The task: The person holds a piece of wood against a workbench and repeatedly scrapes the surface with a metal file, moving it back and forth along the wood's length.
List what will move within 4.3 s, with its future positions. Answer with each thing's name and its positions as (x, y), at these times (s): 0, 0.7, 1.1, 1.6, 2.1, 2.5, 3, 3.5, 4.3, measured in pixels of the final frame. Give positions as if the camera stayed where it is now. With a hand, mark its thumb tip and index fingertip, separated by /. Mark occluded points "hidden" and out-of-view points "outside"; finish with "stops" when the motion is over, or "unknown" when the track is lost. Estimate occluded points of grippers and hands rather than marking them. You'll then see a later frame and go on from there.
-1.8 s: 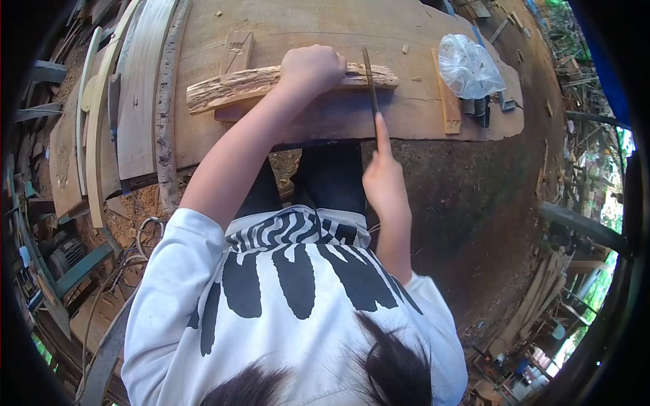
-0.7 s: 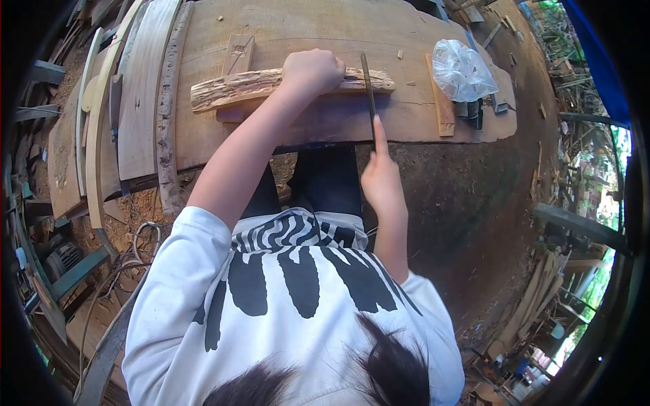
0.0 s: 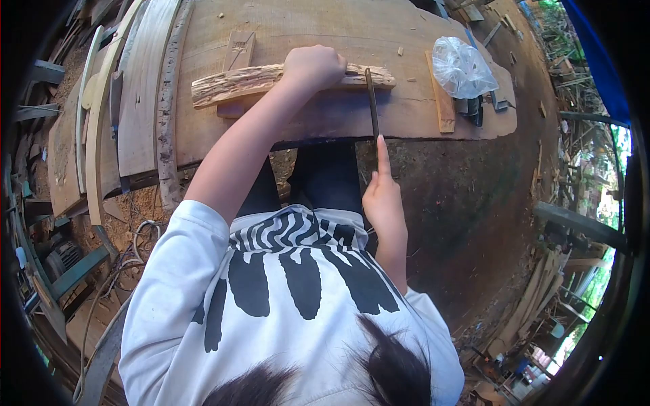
long flat metal file: (374, 109) (370, 96) (371, 97) (365, 60) (365, 61) (374, 113) (371, 91) (365, 61) (369, 82)
right hand: (374, 181)/(384, 138) (373, 163)/(381, 122) (372, 165)/(381, 126) (371, 117)/(375, 79) (370, 121)/(376, 83) (377, 178)/(386, 138) (375, 161)/(382, 118) (371, 119)/(376, 80) (375, 147)/(382, 108)

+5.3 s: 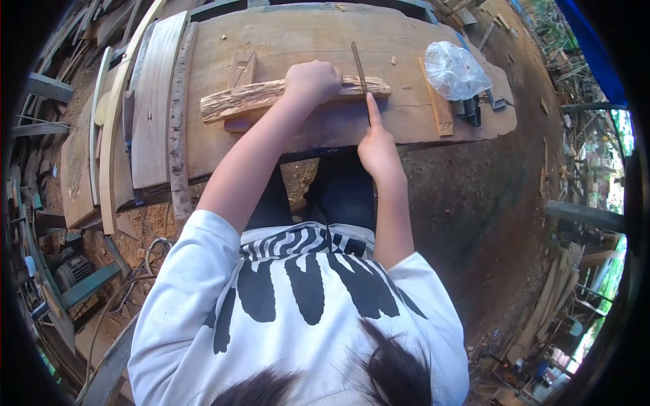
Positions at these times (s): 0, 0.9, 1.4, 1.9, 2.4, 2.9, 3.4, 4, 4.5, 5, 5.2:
long flat metal file: (362, 77) (367, 105) (362, 82) (357, 60) (361, 71) (378, 112) (373, 118) (370, 122) (364, 85) stops
right hand: (370, 134)/(374, 96) (372, 170)/(378, 131) (371, 143)/(374, 105) (366, 119)/(370, 81) (368, 134)/(373, 93) (383, 175)/(391, 138) (381, 184)/(386, 147) (373, 185)/(380, 152) (377, 146)/(378, 108) (374, 136)/(376, 99) (374, 141)/(378, 104)

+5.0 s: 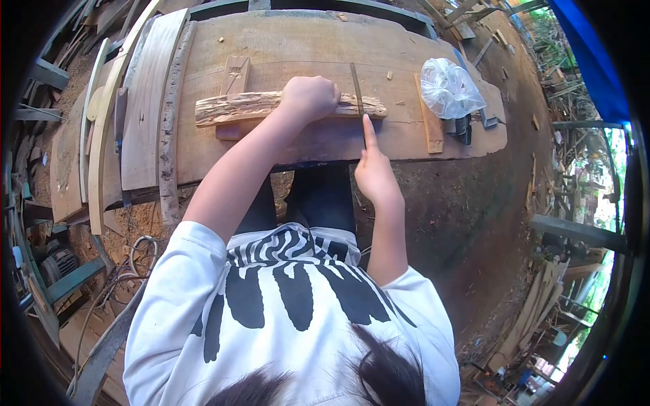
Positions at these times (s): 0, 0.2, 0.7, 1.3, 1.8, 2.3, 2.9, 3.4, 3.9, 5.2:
long flat metal file: (359, 96) (359, 98) (358, 90) (359, 96) (363, 124) (363, 135) (362, 130) (362, 128) (363, 124) (365, 111)
left hand: (337, 88)/(320, 102) (336, 87)/(320, 101) (335, 88)/(321, 100) (336, 94)/(323, 104) (337, 93)/(324, 98) (339, 94)/(325, 95) (344, 105)/(336, 100) (302, 201)/(319, 190) (323, 176)/(328, 167) (334, 115)/(325, 92)
right hand: (364, 153)/(369, 116) (364, 158)/(370, 121) (366, 142)/(370, 109) (365, 150)/(372, 114) (358, 187)/(370, 151) (351, 202)/(371, 164) (348, 193)/(371, 156) (353, 190)/(373, 155) (351, 187)/(372, 151) (368, 168)/(374, 135)

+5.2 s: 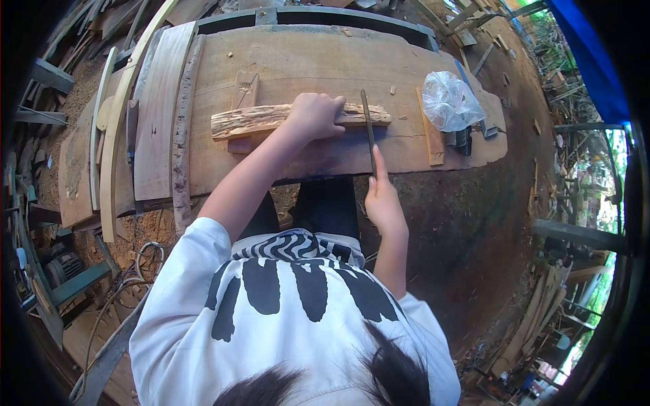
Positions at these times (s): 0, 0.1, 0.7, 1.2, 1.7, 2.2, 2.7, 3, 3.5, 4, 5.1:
long flat metal file: (370, 128) (365, 106) (369, 123) (369, 148) (367, 138) (363, 118) (363, 112) (370, 148) (367, 128) (333, 147) (356, 139)
right hand: (373, 182)/(378, 151) (369, 150)/(376, 119) (370, 173)/(378, 141) (372, 201)/(379, 167) (368, 193)/(372, 160) (367, 172)/(371, 139) (364, 166)/(370, 133) (365, 201)/(373, 173) (370, 176)/(376, 147) (363, 203)/(349, 176) (357, 195)/(354, 180)

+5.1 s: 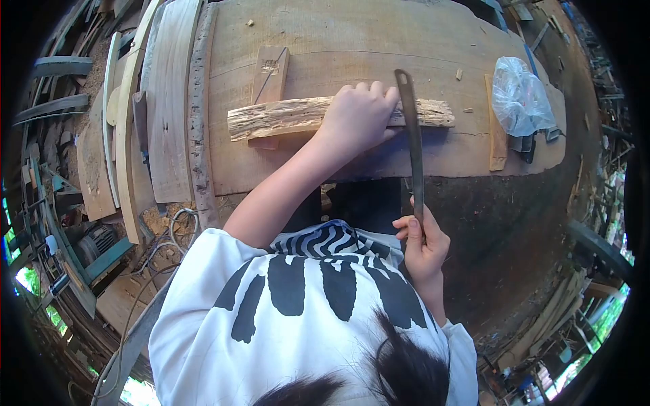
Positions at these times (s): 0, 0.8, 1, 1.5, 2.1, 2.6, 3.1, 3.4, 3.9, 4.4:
rough worm-eaten piece of wood: (321, 114) (321, 112) (320, 112) (320, 109) (317, 102) (306, 98) (302, 92) (306, 94) (318, 99) (323, 106)
long flat metal file: (414, 144) (428, 141) (428, 124) (429, 137) (434, 107) (435, 103) (437, 114) (435, 138) (431, 140) (428, 94)
left hand: (389, 128)/(382, 102) (393, 129)/(382, 100) (400, 130)/(383, 104) (399, 131)/(383, 102) (383, 122)/(386, 93) (385, 121)/(387, 98) (383, 112)/(385, 91) (383, 117)/(384, 94) (397, 94)/(379, 82) (401, 90)/(378, 99)
right hand: (407, 216)/(406, 196) (419, 216)/(436, 180) (418, 201)/(434, 162) (417, 212)/(433, 177) (423, 185)/(439, 146) (429, 171)/(442, 137) (429, 177)/(441, 143) (426, 204)/(440, 171) (425, 204)/(436, 173) (426, 160)/(434, 124)

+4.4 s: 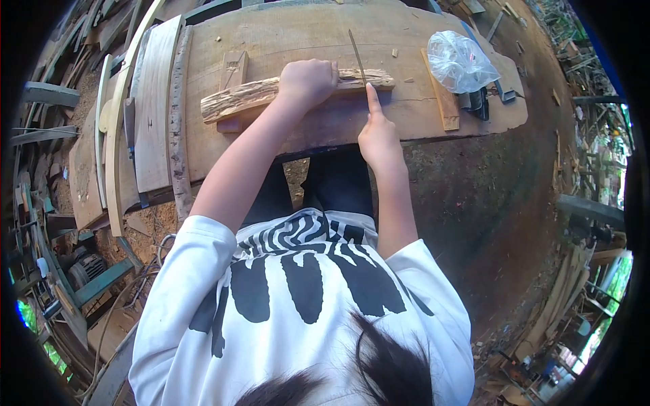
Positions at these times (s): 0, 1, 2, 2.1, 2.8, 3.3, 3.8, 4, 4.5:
rough worm-eaten piece of wood: (275, 90) (278, 91) (281, 95) (285, 97) stops
long flat metal file: (360, 64) (374, 123) (379, 120) (374, 98) (372, 80) (379, 114) (386, 133) (371, 77) (386, 122)
left hand: (336, 65)/(321, 80) (338, 66)/(324, 81) (342, 74)/(329, 86) (346, 78)/(332, 89) (347, 75)/(333, 88) stops
right hand: (371, 121)/(371, 88) (377, 176)/(383, 160) (385, 169)/(387, 168) (380, 146)/(382, 146) (381, 130)/(383, 129) (384, 167)/(387, 160) (392, 186)/(394, 176) (378, 124)/(380, 125) (394, 172)/(396, 166)

